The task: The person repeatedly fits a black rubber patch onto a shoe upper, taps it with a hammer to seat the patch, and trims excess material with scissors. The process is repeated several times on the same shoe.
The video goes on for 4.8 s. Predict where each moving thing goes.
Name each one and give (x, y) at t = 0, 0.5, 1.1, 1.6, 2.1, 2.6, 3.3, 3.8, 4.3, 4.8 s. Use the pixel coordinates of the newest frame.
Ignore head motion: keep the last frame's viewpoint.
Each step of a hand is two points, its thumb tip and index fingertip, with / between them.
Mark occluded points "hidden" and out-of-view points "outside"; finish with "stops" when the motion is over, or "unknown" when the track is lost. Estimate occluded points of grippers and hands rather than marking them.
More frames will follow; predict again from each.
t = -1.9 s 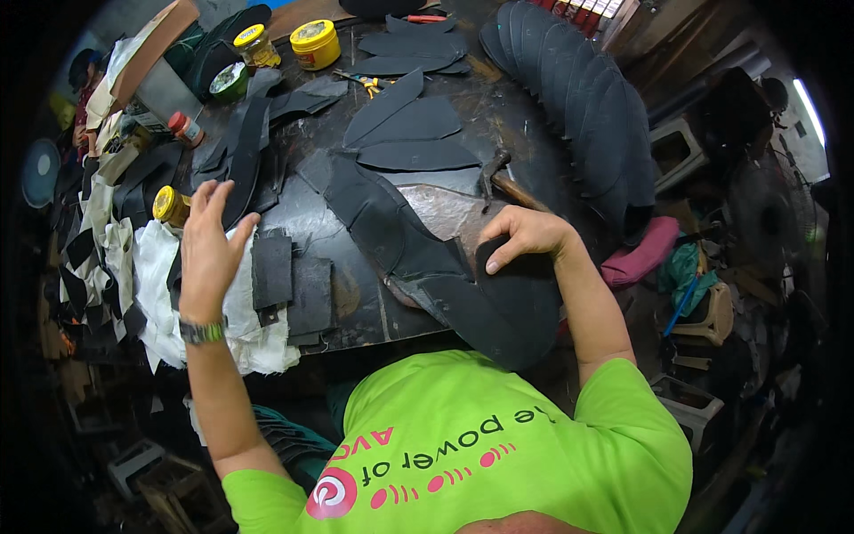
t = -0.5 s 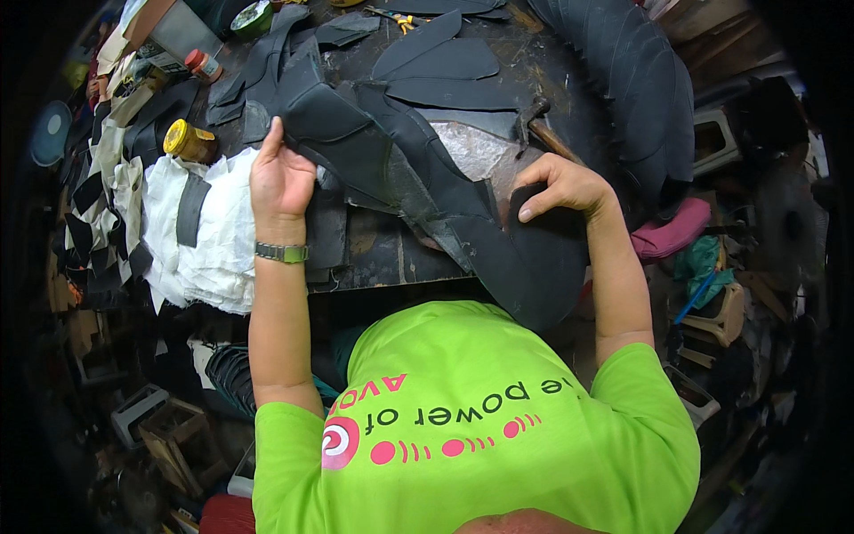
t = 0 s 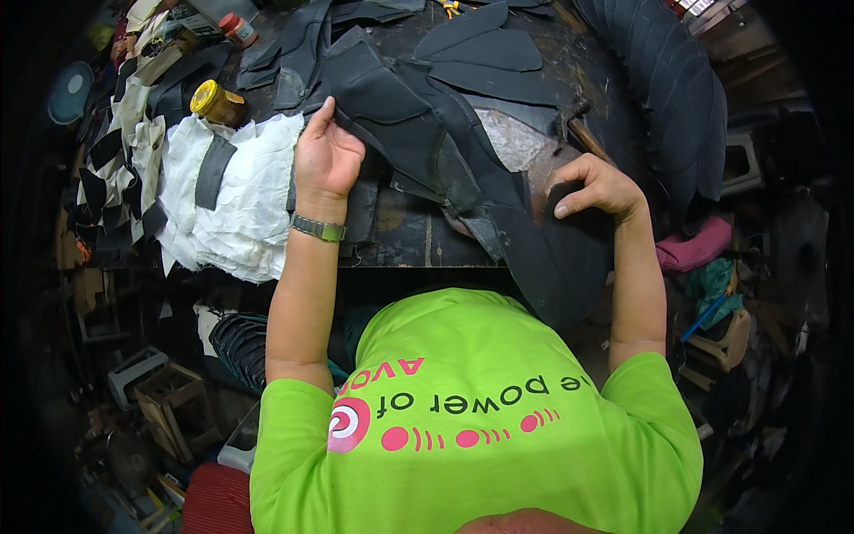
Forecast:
black shoe vamp with teal lining: (558, 264) (569, 264) (570, 262) (571, 262) (568, 268) (563, 274) (553, 283) (547, 269) (549, 258) (545, 258)
long black stitched shoe quarter panel: (387, 113) (414, 147) (424, 144) (379, 70) (306, 41) (304, 49) stops
left hand: (324, 98)/(344, 82) (360, 114)/(383, 102) (394, 125)/(405, 114) (317, 24)/(339, 14) (250, 17)/(257, 9) (295, 22)/(291, 6) (494, 279)/(517, 243) (503, 263)/(499, 237) (498, 247)/(494, 232) (494, 241)/(495, 227)
right hand: (556, 218)/(552, 207) (568, 219)/(560, 207) (570, 218)/(562, 206) (571, 219)/(564, 207) (570, 220)/(561, 208) (565, 226)/(554, 208) (543, 246)/(527, 210) (531, 235)/(524, 194) (528, 222)/(522, 189) (527, 224)/(522, 189)

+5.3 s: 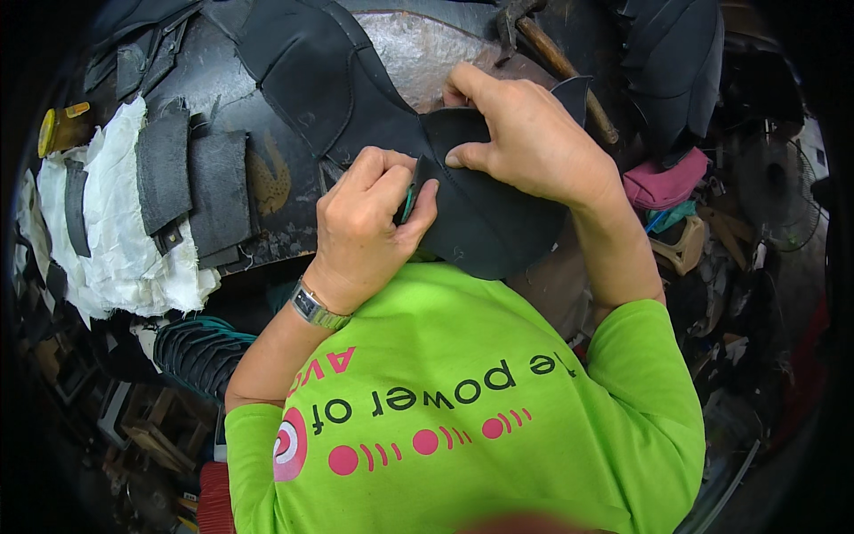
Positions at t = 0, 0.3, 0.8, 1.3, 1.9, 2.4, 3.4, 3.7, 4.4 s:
black shoe vamp with teal lining: (491, 211) (491, 210) (502, 213) (489, 212) (474, 180) (468, 177) stops
left hand: (425, 187)/(409, 183) (425, 187)/(407, 185) (427, 185)/(410, 179) (426, 183)/(408, 163) (397, 211)/(373, 191) (374, 200)/(348, 171) (353, 191)/(337, 179) (357, 175)/(342, 169) (344, 169)/(334, 179)
right hand: (459, 150)/(461, 96) (455, 138)/(465, 110) (434, 124)/(438, 104) (432, 115)/(432, 77) (447, 198)/(440, 153) (457, 204)/(427, 169) (439, 215)/(410, 162) stops

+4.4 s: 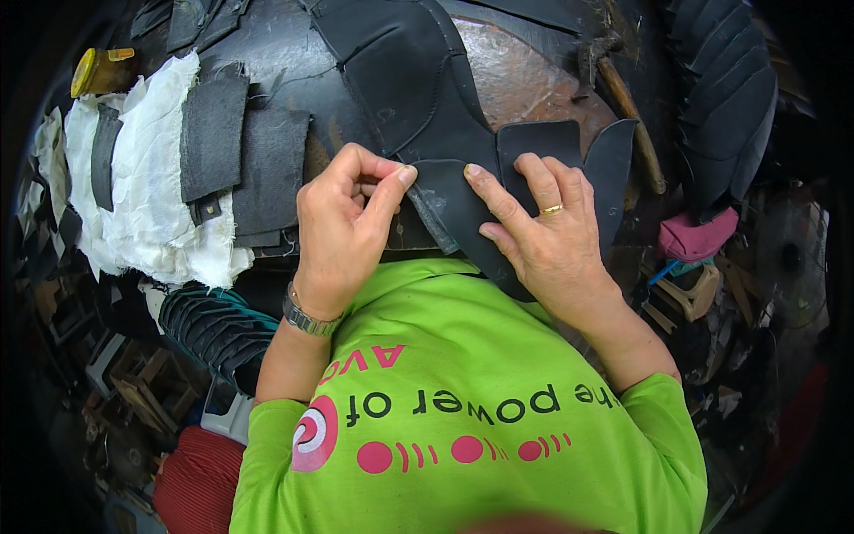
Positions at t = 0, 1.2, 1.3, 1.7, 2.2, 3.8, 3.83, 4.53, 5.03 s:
claw hammer with wooden handle: (618, 91) (684, 75) (713, 131) (604, 173) (616, 236) (508, 177) (528, 176) (588, 146) (601, 127)
black shoe vamp with teal lining: (520, 200) (543, 224) (542, 224) (535, 238) (541, 253) (528, 232) (526, 232) (535, 217) (551, 211)
long black stitched shoe quarter panel: (400, 73) (423, 75) (429, 73) (455, 77) (455, 87) (421, 63) (419, 62) (438, 68) (439, 70)
left hand: (406, 172)/(393, 179) (415, 154)/(420, 61) (418, 152)/(428, 60) (429, 144)/(454, 54) (431, 137)/(452, 47) (380, 109)/(417, 78) (384, 110)/(417, 79) (412, 116)/(426, 69) (425, 118)/(432, 70)
right hand: (489, 232)/(474, 176) (674, 95)/(663, 66) (700, 148)/(678, 111) (566, 185)/(568, 156) (573, 251)/(591, 208) (481, 204)/(481, 159) (496, 201)/(496, 157) (565, 166)/(576, 126) (454, 229)/(455, 174)

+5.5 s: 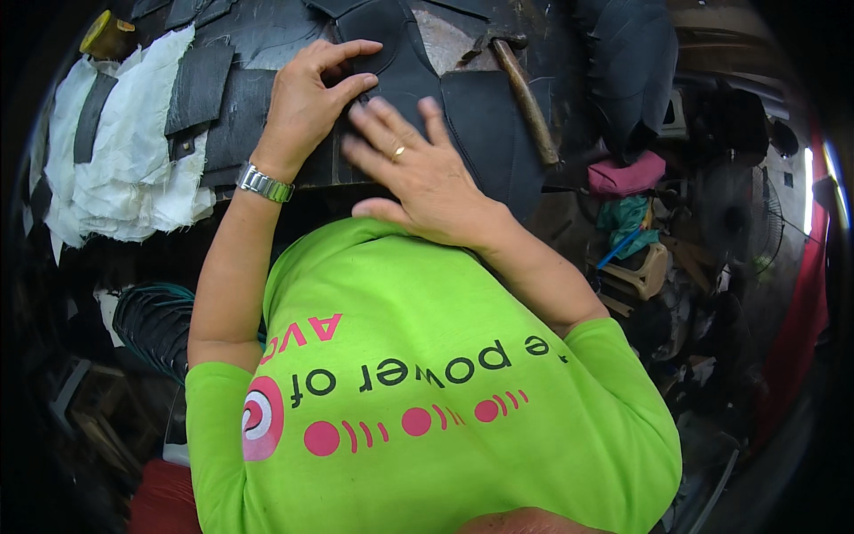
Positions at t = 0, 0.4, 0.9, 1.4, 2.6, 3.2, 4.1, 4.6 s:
claw hammer with wooden handle: (514, 75) (519, 68) (492, 123) (545, 82) (541, 43) stops
black shoe vamp with teal lining: (483, 147) (478, 152) (475, 168) (485, 158) (440, 154) (409, 159) (431, 137) (433, 134)
long black stitched shoe quarter panel: (380, 37) (379, 36) (384, 36) (381, 37) outside outside outside outside
left hand: (368, 80)/(375, 45) (370, 79)/(381, 43) (372, 83)/(382, 48) (372, 74)/(369, 7) (398, 34)/(372, 52) (370, 20)/(356, 47) (420, 23)/(382, 59) (424, 25)/(383, 61)
right hand: (360, 209)/(348, 144) (522, 82)/(520, 49) (498, 137)/(500, 108) (534, 99)/(541, 75) (443, 52)/outside (434, 184)/(434, 140) (439, 124)/(442, 85) (440, 117)/(445, 82)

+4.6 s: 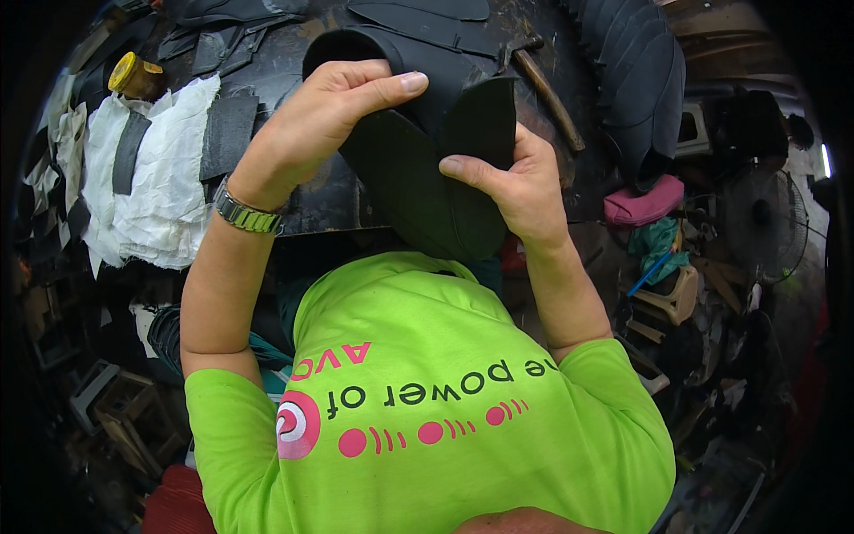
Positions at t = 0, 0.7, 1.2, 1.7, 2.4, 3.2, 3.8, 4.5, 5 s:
black shoe vamp with teal lining: (438, 184) (441, 205) (430, 205) (428, 203) (438, 210) (426, 207) (417, 212) (412, 215) (410, 217)
long black stitched shoe quarter panel: (370, 43) (395, 50) (387, 56) (386, 57) (391, 58) (390, 58) (370, 79) (380, 84) (379, 87)
left hand: (420, 81)/(388, 117) (436, 159)/(435, 124) (429, 161)/(429, 124) (418, 162)/(401, 138) (430, 178)/(427, 105) (408, 175)/(373, 130) (384, 187)/(369, 170) (377, 174)/(364, 150) (372, 159)/(364, 149)
right hand: (444, 167)/(448, 132) (477, 154)/(516, 139) (460, 146)/(489, 146) (466, 122)/(475, 136) (500, 84)/(459, 91) (437, 150)/(426, 133) (417, 152)/(406, 146) (410, 186)/(403, 153) (412, 187)/(404, 151)

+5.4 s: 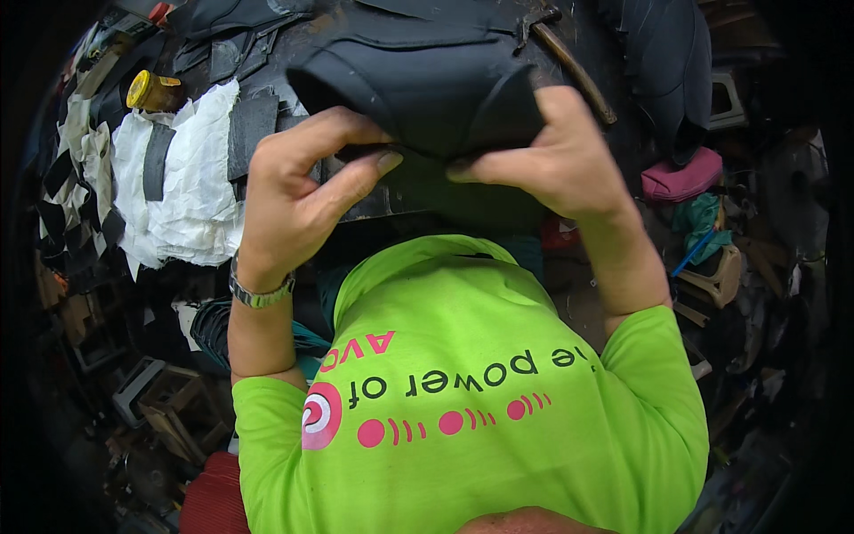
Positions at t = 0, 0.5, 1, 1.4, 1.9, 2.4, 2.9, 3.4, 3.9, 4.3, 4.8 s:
claw hammer with wooden handle: (560, 56) (560, 56) (580, 38) (518, 139) (535, 115) (478, 129) (520, 129) (565, 119) (518, 178) (552, 91) (501, 71)
black shoe vamp with teal lining: (447, 180) (470, 77) (466, 82) (467, 76) (472, 79) (493, 80) (505, 79) (530, 95) (536, 92) (501, 95) (479, 154)
long black stitched shoe quarter panel: (407, 73) (387, 145) (390, 155) (389, 156) (381, 143) (385, 115) (390, 89) (401, 93) (410, 101) (399, 87) (393, 70)
left hand: (383, 161)/(380, 144) (404, 167)/(427, 138) (408, 190)/(438, 150) (401, 190)/(429, 151) (339, 142)/(348, 103) (348, 97)/(371, 69) (360, 62)/(388, 42) (371, 64)/(403, 49) (378, 74)/(405, 63) (413, 98)/(395, 50) (396, 42)/(400, 44)
right hand: (456, 170)/(440, 135) (507, 149)/(463, 123) (576, 48)/(575, 24) (518, 162)/(508, 117) (526, 152)/(518, 97) (490, 153)/(478, 124) (525, 139)/(524, 107) (524, 151)/(523, 116) (528, 200)/(520, 168) (559, 115)/(555, 78) (492, 112)/(482, 72)

